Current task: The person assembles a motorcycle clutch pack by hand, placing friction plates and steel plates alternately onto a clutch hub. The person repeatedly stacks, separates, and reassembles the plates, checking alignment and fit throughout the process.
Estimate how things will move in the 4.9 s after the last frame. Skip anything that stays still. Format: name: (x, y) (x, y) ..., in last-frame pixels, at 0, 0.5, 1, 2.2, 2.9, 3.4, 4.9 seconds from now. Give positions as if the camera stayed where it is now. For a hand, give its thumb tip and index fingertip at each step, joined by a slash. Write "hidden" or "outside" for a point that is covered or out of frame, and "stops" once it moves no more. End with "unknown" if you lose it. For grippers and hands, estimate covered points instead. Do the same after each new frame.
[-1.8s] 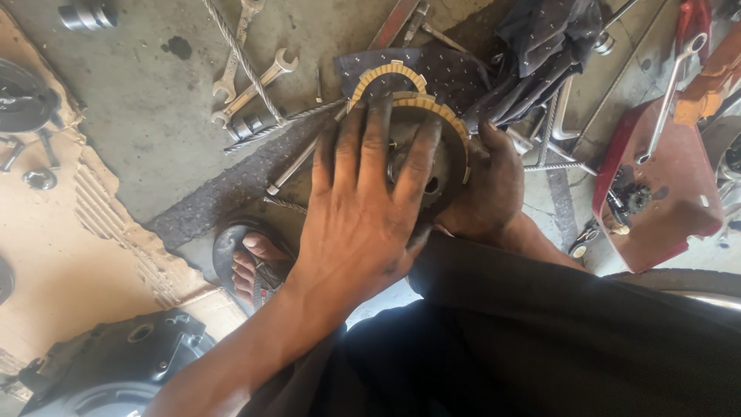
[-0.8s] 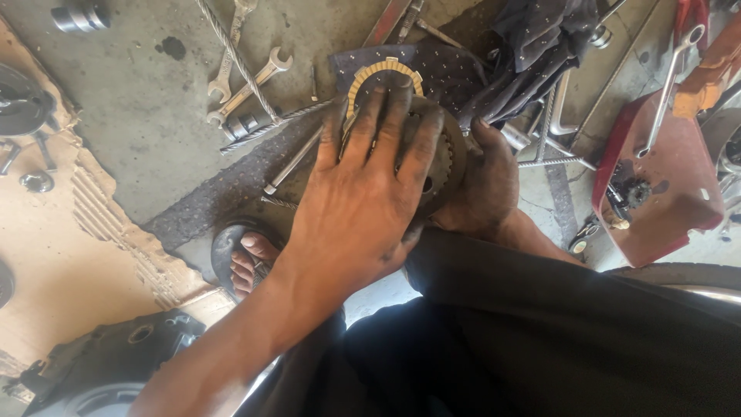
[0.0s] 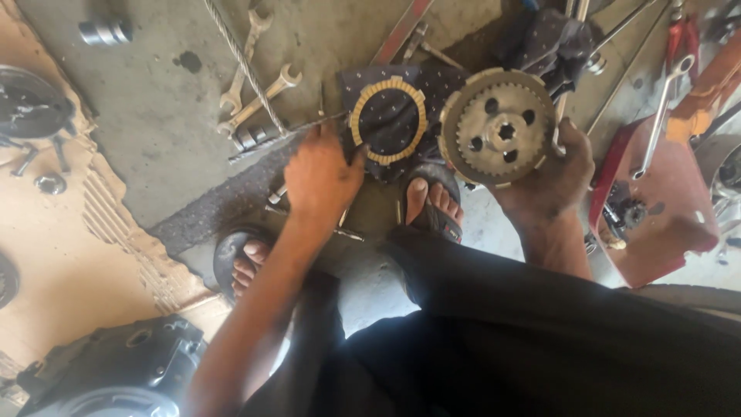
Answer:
splined metal clutch hub: (502, 130) (506, 129) (470, 139) (453, 140) (451, 149) (453, 149) (439, 156)
yellow friction plate ring: (389, 119) (398, 102) (478, 108) (457, 130) (451, 141) (453, 141) (434, 152)
dark steel clutch plate ring: (498, 127) (503, 127) (467, 132) hidden hidden hidden hidden
stack of clutch plates: (497, 129) (502, 128) (467, 134) (450, 136) (447, 146) (450, 145) (435, 154)
left hand: (363, 146)/(326, 121) (356, 125)/(355, 120) (418, 134)/(412, 122) (435, 205)/(450, 186) (426, 215)/(379, 82) (420, 216)/(368, 90) (252, 163)/(201, 137)
right hand: (565, 119)/(506, 88) (570, 118)/(514, 91) (542, 118)/(489, 97) (528, 115)/(455, 106) (526, 121)/(456, 109) (525, 125)/(455, 113) (466, 155)/(438, 134)

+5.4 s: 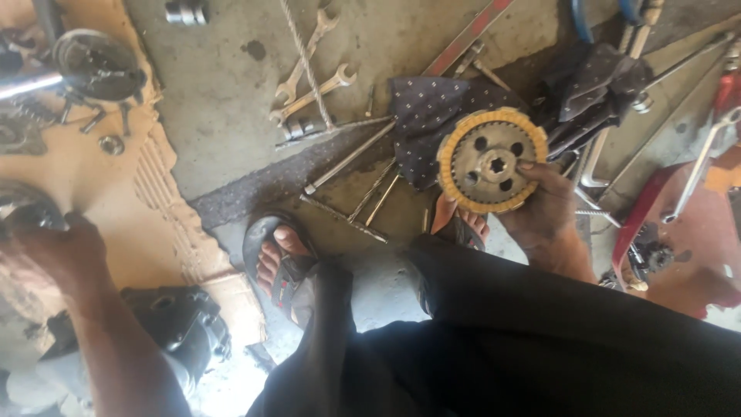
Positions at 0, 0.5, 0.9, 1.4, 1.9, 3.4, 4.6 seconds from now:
splined metal clutch hub: (496, 163) (481, 165) (454, 178) (434, 177) (411, 176) (493, 243) (450, 178)
yellow friction plate ring: (493, 160) (478, 161) (460, 167) hidden hidden hidden hidden
round metal pressure plate: (25, 211) (189, 200) (480, 180) (471, 169) (413, 175) (452, 230) (406, 189)
stack of clutch plates: (493, 161) (478, 161) (469, 164) (456, 167) (398, 177) (463, 234) (433, 174)
left hand: (57, 222)/(31, 213) (143, 203)/(124, 173) (431, 176)/(428, 131) (499, 212)/(461, 109) (354, 146)/(400, 126) (444, 294)/(465, 181) (389, 153)/(430, 110)
right hand: (523, 166)/(494, 139) (512, 164)/(482, 142) (512, 155)/(472, 142) (516, 150)/(460, 140) (488, 203)/(474, 165) (539, 208)/(484, 168) (438, 240)/(461, 140)

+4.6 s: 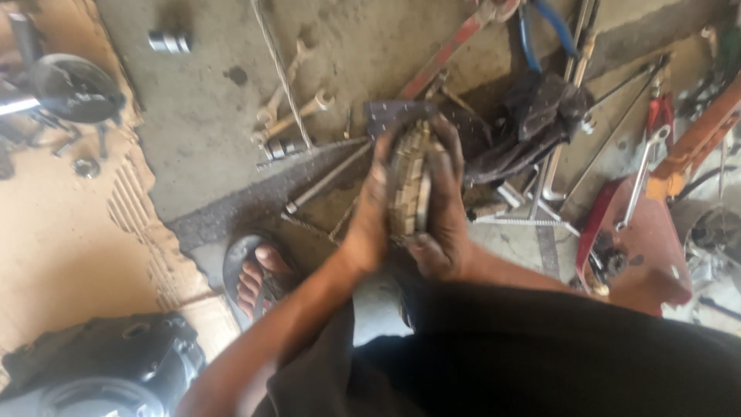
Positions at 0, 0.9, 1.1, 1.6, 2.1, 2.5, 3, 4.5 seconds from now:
splined metal clutch hub: (424, 185) (405, 192) (418, 179) (431, 193) (429, 187) (428, 198) (432, 191) (416, 202)
round metal pressure plate: (394, 180) (375, 193) (367, 182) hidden hidden hidden hidden hidden
stack of clutch plates: (409, 182) (389, 191) (389, 181) (399, 193) (394, 189) (397, 195) (401, 191) (383, 204)
left hand: (370, 163)/(404, 129) (363, 144)/(413, 131) (345, 135)/(412, 129) (353, 132)/(434, 131) (348, 139)/(426, 132) (351, 144)/(432, 129) (367, 132)/(438, 117) (331, 186)/(412, 150)
right hand: (415, 241)/(434, 150) (399, 239)/(401, 145) (407, 246)/(415, 130) (431, 259)/(404, 156) (419, 260)/(404, 136) (410, 270)/(408, 155) (411, 265)/(413, 170) (427, 272)/(405, 137)

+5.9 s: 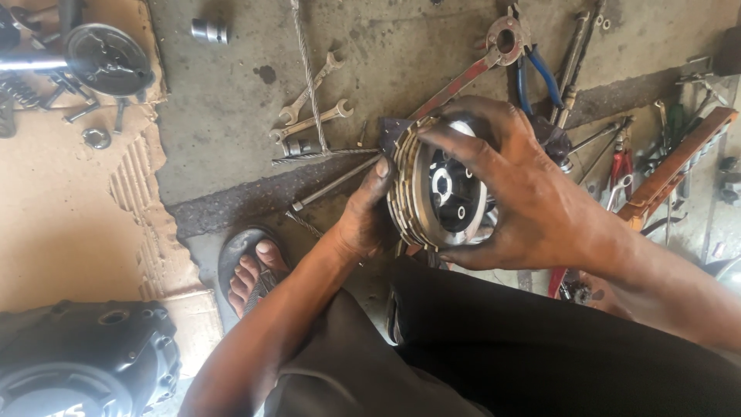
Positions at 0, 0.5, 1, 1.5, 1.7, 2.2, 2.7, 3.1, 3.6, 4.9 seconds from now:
splined metal clutch hub: (452, 185) (454, 190) (541, 175) (547, 177) (535, 171) (490, 169) hidden hidden hidden (538, 152)
round metal pressure plate: hidden hidden (426, 182) (424, 181) (419, 173) (422, 176) (424, 185) (425, 186) (426, 185) (402, 171)
stack of clutch plates: (417, 185) (419, 188) (431, 182) (428, 180) (422, 172) (426, 176) (425, 184) (426, 184) (428, 183) (405, 170)
left hand: (380, 166)/(444, 160) (384, 172)/(446, 151) (349, 143)/(422, 138) (348, 141)/(430, 136) (345, 141)/(422, 140) (344, 139)/(434, 137) (368, 152)/(435, 132) (369, 151)/(434, 131) (364, 150)/(439, 135) (324, 136)/(409, 128)
right hand: (444, 261)/(427, 139) (445, 263)/(431, 148) (538, 258)/(562, 94) (508, 226)/(566, 119) (500, 199)/(548, 128) (466, 220)/(504, 141) (409, 246)/(443, 145) (408, 246)/(442, 146) (427, 245)/(458, 142) (510, 189)/(543, 110)

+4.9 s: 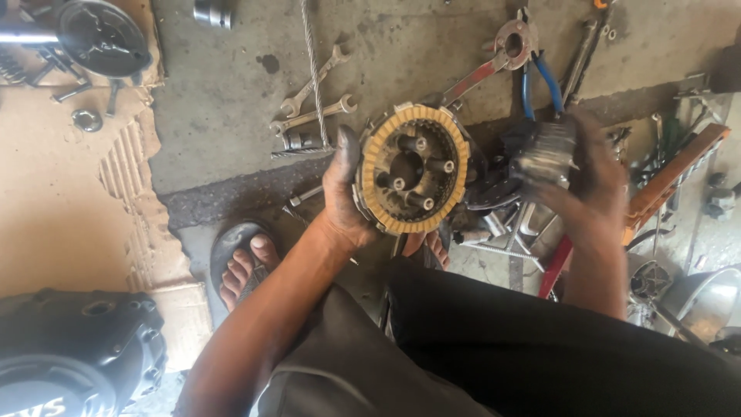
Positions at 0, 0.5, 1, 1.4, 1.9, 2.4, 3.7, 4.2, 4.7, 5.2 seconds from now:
splined metal clutch hub: (546, 156) (473, 191) (458, 174) (452, 183) (444, 180) (440, 189) (453, 181) (459, 191) stops
stack of clutch plates: (413, 168) (424, 172) (422, 165) (422, 174) (419, 169) (415, 172) (420, 172) (425, 180) stops
left hand: (335, 129)/(419, 126) (362, 133)/(447, 127) (373, 135)/(443, 121) (381, 134)/(450, 127) (374, 132)/(448, 125) (384, 145)/(453, 123) (379, 125)/(458, 118) (386, 117)/(467, 127) (387, 120)/(461, 124) (385, 122)/(460, 123)
right hand: (517, 192)/(553, 116) (445, 250)/(452, 153) (422, 239)/(438, 137) (433, 244)/(413, 167) (406, 225)/(417, 145) (405, 223)/(418, 156) (430, 247)/(442, 138) (457, 272)/(451, 163) (456, 263)/(447, 162) (452, 260)/(442, 162)

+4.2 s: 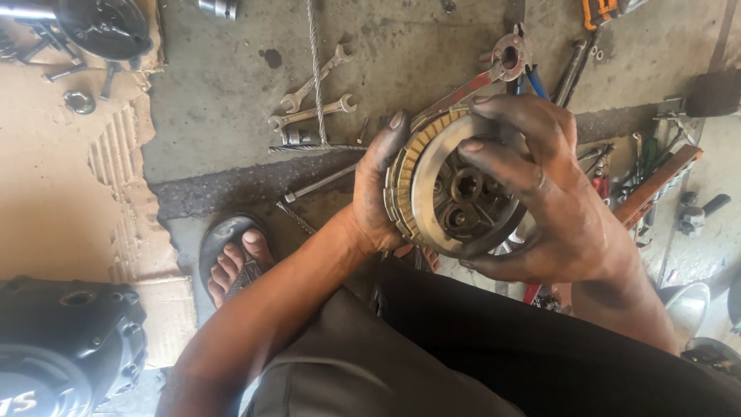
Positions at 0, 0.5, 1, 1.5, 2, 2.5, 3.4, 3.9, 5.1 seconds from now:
splined metal clutch hub: (468, 183) (466, 182) (467, 181) (471, 181) (478, 172) (485, 175) (456, 191) (445, 168) (456, 164)
round metal pressure plate: hidden hidden hidden hidden hidden hidden (422, 170) (372, 157) (378, 137)
stack of clutch plates: (428, 176) (429, 175) (430, 172) (433, 171) (444, 166) (455, 163) (433, 169) (375, 157) (395, 150)
left hand: (394, 113)/(470, 127) (395, 116)/(464, 125) (394, 117)/(464, 123) (396, 114)/(472, 122) (415, 110)/(492, 109) (428, 109)/(500, 111) (392, 117)/(458, 121) (323, 112)/(384, 112) (398, 111)/(380, 109)
right hand: (460, 264)/(464, 154) (458, 257)/(460, 153) (453, 254)/(455, 153) (462, 256)/(464, 153) (470, 248)/(478, 126) (466, 249)/(486, 140) (423, 224)/(453, 148) (426, 175)/(445, 131) (399, 181)/(396, 162)

